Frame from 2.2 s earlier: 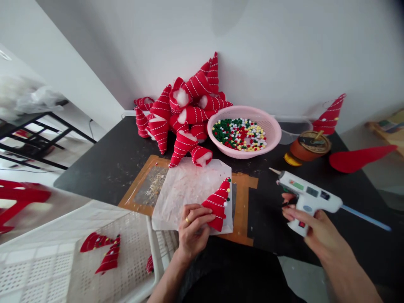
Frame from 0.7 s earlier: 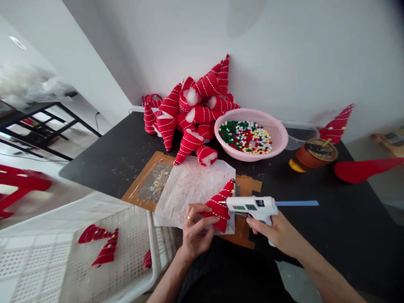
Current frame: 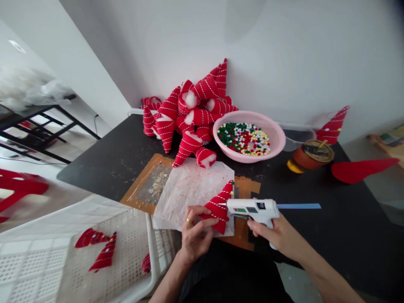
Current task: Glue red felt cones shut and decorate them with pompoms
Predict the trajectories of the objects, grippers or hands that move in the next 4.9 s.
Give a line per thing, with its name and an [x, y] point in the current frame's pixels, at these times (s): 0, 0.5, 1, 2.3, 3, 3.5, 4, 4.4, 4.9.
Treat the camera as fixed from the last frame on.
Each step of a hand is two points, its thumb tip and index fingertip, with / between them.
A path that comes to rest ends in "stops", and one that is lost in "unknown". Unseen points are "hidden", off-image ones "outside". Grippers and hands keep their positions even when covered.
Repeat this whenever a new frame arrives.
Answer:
white hot glue gun: [255, 210] [272, 200] [259, 204] [273, 201] [282, 183] stops
left hand: [207, 223]/[218, 222] [206, 222]/[216, 221] [206, 222]/[215, 220] [205, 222]/[214, 220] [200, 215]/[208, 210] stops
right hand: [250, 221]/[249, 221] [261, 209]/[263, 223] [252, 214]/[254, 221] [265, 209]/[269, 225] [280, 186]/[294, 203] [260, 139]/[262, 146] [250, 146]/[252, 143] [250, 144]/[251, 142] [246, 145]/[247, 143]

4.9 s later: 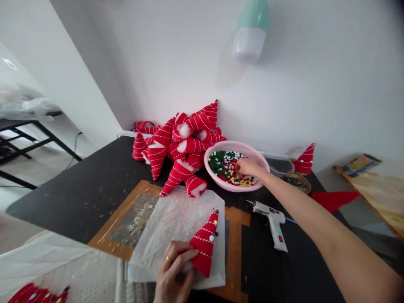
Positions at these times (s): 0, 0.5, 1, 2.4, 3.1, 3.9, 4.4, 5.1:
red striped felt cone with pompoms: [205, 243] [205, 245] [205, 245] [201, 252] [206, 245] [204, 246] [204, 245] [203, 250]
small red pompom: hidden hidden hidden hidden hidden [240, 168] [221, 203] [205, 224]
right hand: [235, 174]/[236, 171] [239, 171]/[240, 168] [233, 174]/[235, 171] [202, 234]/[196, 239] [238, 170]/[238, 170] [237, 172]/[239, 172] [222, 211]/[223, 213] [211, 229]/[208, 232]

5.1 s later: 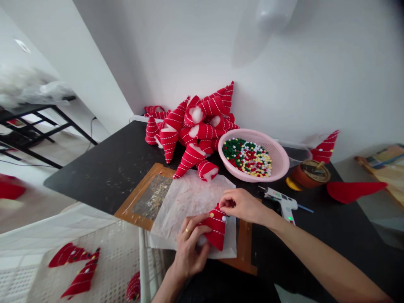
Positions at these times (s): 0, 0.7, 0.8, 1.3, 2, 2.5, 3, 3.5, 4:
small red pompom: [218, 205] [220, 199] [219, 200] [219, 195] [221, 197] [217, 201] [216, 199] [215, 199] hidden
right hand: [224, 209]/[221, 211] [225, 202]/[224, 204] [225, 203]/[223, 205] [228, 200]/[225, 201] [227, 204]/[229, 207] [226, 203]/[228, 203] [223, 202]/[223, 202] [223, 199]/[221, 201] [254, 154]/[269, 161]

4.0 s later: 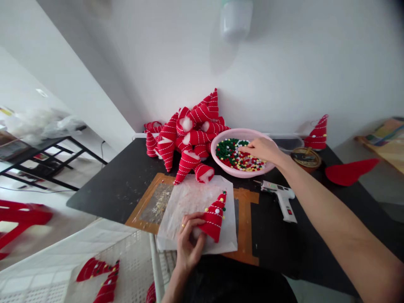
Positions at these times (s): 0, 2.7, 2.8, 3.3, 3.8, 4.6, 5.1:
red striped felt cone: [186, 164] [186, 164] [186, 164] [174, 165] [233, 208] [217, 212] [215, 214]
left hand: [202, 231]/[205, 224] [141, 231]/[133, 222] [163, 202]/[157, 191] [176, 172]/[181, 175] [219, 219]/[222, 200] [216, 229]/[226, 229] [204, 229]/[214, 229]
right hand: [242, 150]/[256, 155] [256, 197]/[250, 192] [255, 200]/[249, 194] [252, 199]/[246, 194] [245, 220]/[240, 195] [270, 197]/[274, 189] [284, 207]/[288, 199]

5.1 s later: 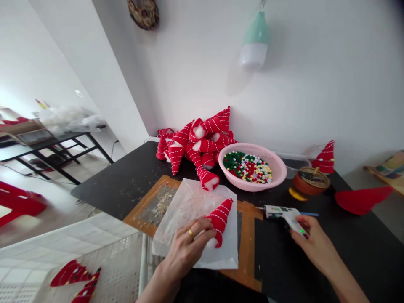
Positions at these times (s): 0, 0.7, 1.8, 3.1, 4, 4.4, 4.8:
white hot glue gun: [284, 215] [287, 204] [248, 222] [253, 220] [250, 216] [251, 219] [253, 220]
left hand: [206, 235]/[217, 236] [204, 230]/[213, 230] [208, 235]/[215, 237] [207, 236]/[214, 238] [210, 239]/[213, 228] [210, 237]/[214, 226] [210, 239]/[216, 231]
right hand: [291, 228]/[296, 220] [291, 219]/[279, 204] [246, 239]/[246, 241] [250, 235]/[253, 237] [246, 229]/[241, 223] [246, 234]/[238, 221] [248, 235]/[241, 226]

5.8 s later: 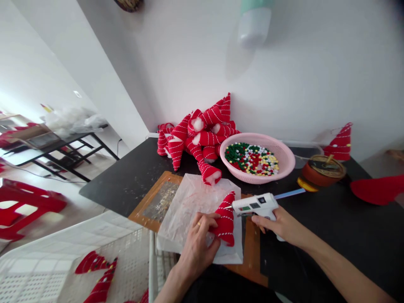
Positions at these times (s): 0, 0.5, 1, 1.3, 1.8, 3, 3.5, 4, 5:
white hot glue gun: [257, 205] [256, 206] [256, 206] [257, 206] [264, 200] [258, 206] [265, 194] [260, 195] [259, 198]
left hand: [210, 237]/[217, 232] [211, 238]/[217, 232] [212, 242]/[217, 236] [212, 244]/[218, 237] [213, 244]/[219, 236] [213, 243]/[220, 236] [208, 205]/[210, 204] [223, 199]/[227, 193] [225, 202]/[230, 193]
right hand: [251, 217]/[251, 216] [251, 218]/[249, 215] [251, 218]/[249, 213] [252, 218]/[251, 217] [258, 210]/[265, 220] [253, 217]/[245, 204] [257, 203]/[258, 207] [253, 204]/[255, 210] [253, 206]/[251, 207]

